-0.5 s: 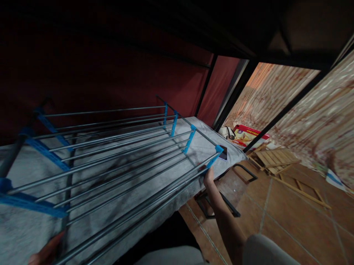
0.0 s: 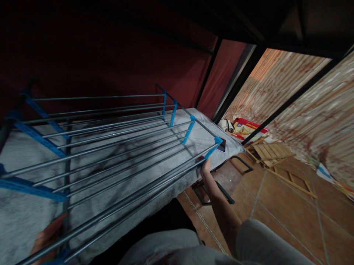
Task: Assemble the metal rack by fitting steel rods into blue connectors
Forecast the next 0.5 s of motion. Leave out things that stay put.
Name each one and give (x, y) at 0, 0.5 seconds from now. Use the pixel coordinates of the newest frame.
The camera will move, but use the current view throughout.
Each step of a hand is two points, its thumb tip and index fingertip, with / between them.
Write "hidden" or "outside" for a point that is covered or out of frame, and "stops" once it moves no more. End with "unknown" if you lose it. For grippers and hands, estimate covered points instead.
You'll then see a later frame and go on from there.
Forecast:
right hand: (209, 155)/(201, 158) (205, 171)/(205, 170)

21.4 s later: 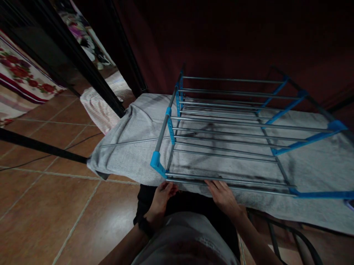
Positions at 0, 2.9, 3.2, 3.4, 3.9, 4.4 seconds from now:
metal rack with blue connectors: (230, 132) (208, 127) (207, 125) (207, 124) (206, 124) (209, 126)
steel rod: (228, 188) (209, 185) (211, 183) (207, 180) (208, 181) (229, 183)
right hand: (210, 189)/(204, 182) (294, 194)/(294, 190) (291, 193)/(292, 191) (291, 193)/(293, 191) (291, 193)/(294, 189) (295, 193)/(296, 187)

